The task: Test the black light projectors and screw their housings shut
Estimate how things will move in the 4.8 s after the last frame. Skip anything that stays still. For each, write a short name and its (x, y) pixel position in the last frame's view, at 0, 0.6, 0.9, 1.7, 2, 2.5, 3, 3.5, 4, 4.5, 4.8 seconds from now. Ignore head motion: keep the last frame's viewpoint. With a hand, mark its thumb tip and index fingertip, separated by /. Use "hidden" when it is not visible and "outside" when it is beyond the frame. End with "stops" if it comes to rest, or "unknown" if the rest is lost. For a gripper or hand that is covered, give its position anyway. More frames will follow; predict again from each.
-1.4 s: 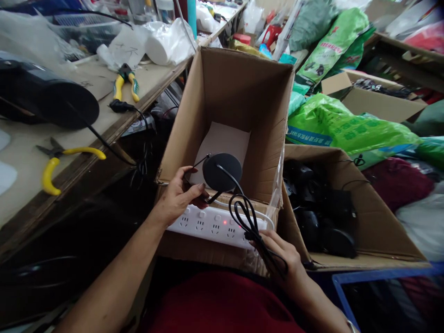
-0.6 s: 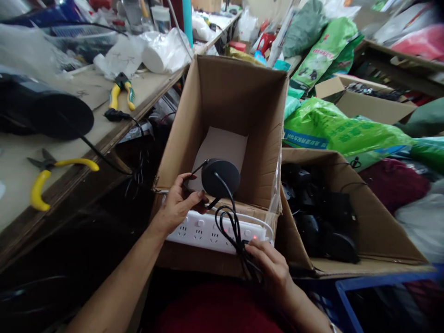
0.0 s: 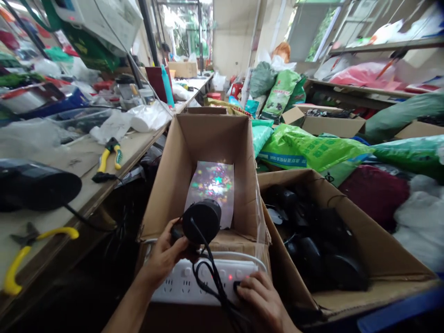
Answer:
black light projector with cord: (202, 222) (203, 224) (203, 224) (234, 250) (243, 267) (256, 320) outside outside outside outside hidden
black light projector with cord: (343, 271) (343, 271) (343, 271) (343, 271) (343, 271) (343, 271) (343, 271) (343, 271) (370, 257) (290, 259) (278, 275)
left hand: (191, 235)/(185, 222) (193, 237)/(188, 224) (192, 238)/(187, 224) (224, 280)/(229, 253) (215, 288)/(215, 269) outside/(243, 275) (232, 291)/(230, 242) (226, 267)/(219, 238) (236, 267)/(231, 244) (339, 332)/(267, 219) (261, 321)/(261, 228)
right hand: (242, 295)/(235, 294) (242, 294)/(236, 294) (240, 293)/(235, 295) (248, 283)/(253, 234) (268, 296)/(260, 237) outside/(265, 266) outside (354, 259)/(352, 249) (382, 245)/(376, 237) (277, 315)/(313, 256) (330, 284)/(315, 211)

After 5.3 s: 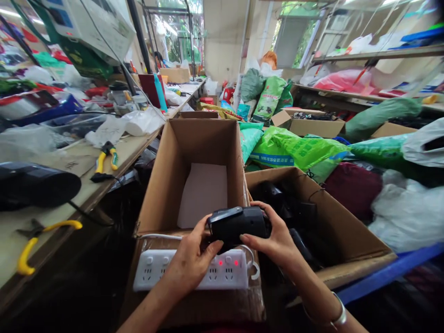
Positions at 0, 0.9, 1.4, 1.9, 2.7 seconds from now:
black light projector with cord: (237, 226) (222, 206) (196, 205) (188, 220) (193, 221)
left hand: (219, 237)/(215, 214) (207, 227)/(195, 218) (178, 230)/(167, 222) (175, 233)/(168, 221) (180, 230)/(177, 218)
right hand: (241, 237)/(250, 206) (270, 253)/(275, 256) (232, 270)/(228, 266) (229, 272)/(225, 275) (231, 276)/(225, 278)

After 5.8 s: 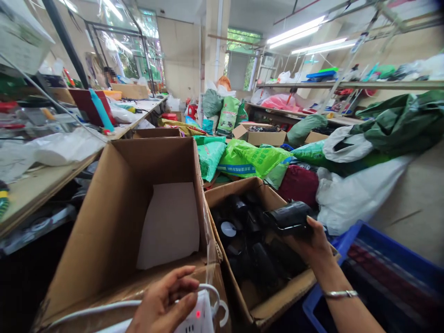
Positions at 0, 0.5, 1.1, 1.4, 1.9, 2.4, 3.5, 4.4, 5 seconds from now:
black light projector with cord: (289, 218) (307, 196) (211, 302) (201, 302) (196, 302) (110, 269) (134, 266) (123, 277) (146, 271)
left hand: (194, 290)/(195, 272) (199, 293)/(200, 272) (187, 298)/(182, 296) (178, 318)/(175, 297) (156, 331)/(156, 299) (68, 326)/(71, 296) (109, 294)/(109, 272) (90, 310)/(91, 286) (130, 314)/(125, 288)
right hand: (303, 213)/(295, 213) (327, 201)/(318, 188) outside/(217, 260) outside/(207, 270) (225, 255)/(220, 246) (219, 272)/(216, 270) outside outside (194, 290)/(198, 263)

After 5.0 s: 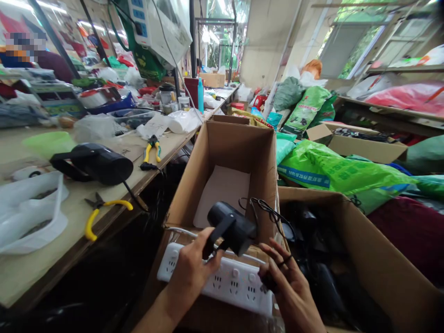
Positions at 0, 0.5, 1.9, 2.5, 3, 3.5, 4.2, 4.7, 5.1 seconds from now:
black light projector with cord: (230, 228) (263, 263) hidden hidden hidden hidden hidden hidden hidden
black light projector with cord: hidden hidden hidden hidden (338, 228) (226, 226) (223, 215) (238, 242) (227, 228)
left hand: (221, 249)/(220, 231) (235, 278)/(238, 254) unknown
right hand: (270, 264)/(268, 245) (275, 301)/(278, 248) (409, 275)/(415, 276) (353, 193)/(350, 193) (441, 205)/(405, 205) (288, 254)/(293, 250) (268, 259)/(263, 253) unknown

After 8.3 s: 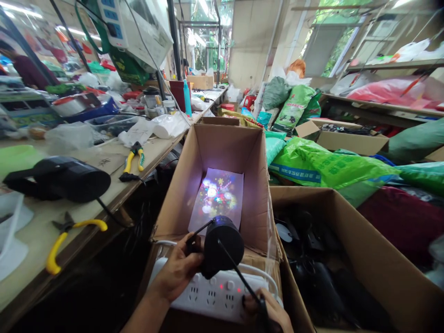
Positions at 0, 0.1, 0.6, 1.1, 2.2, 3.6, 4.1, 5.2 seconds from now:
black light projector with cord: (222, 244) (223, 241) (242, 260) (255, 291) (261, 300) outside hidden hidden
black light projector with cord: hidden hidden hidden hidden hidden (367, 303) (367, 303) (268, 262)
left hand: (206, 254)/(202, 245) (209, 254)/(203, 248) (226, 300)/(236, 294) (231, 328)/(233, 299) (287, 331)/(249, 253) (282, 324)/(263, 262) (253, 276)/(237, 246) (257, 283)/(254, 243)
right hand: (247, 309)/(247, 312) (249, 308)/(249, 308) (266, 298)/(266, 253) (278, 330)/(263, 264) unknown

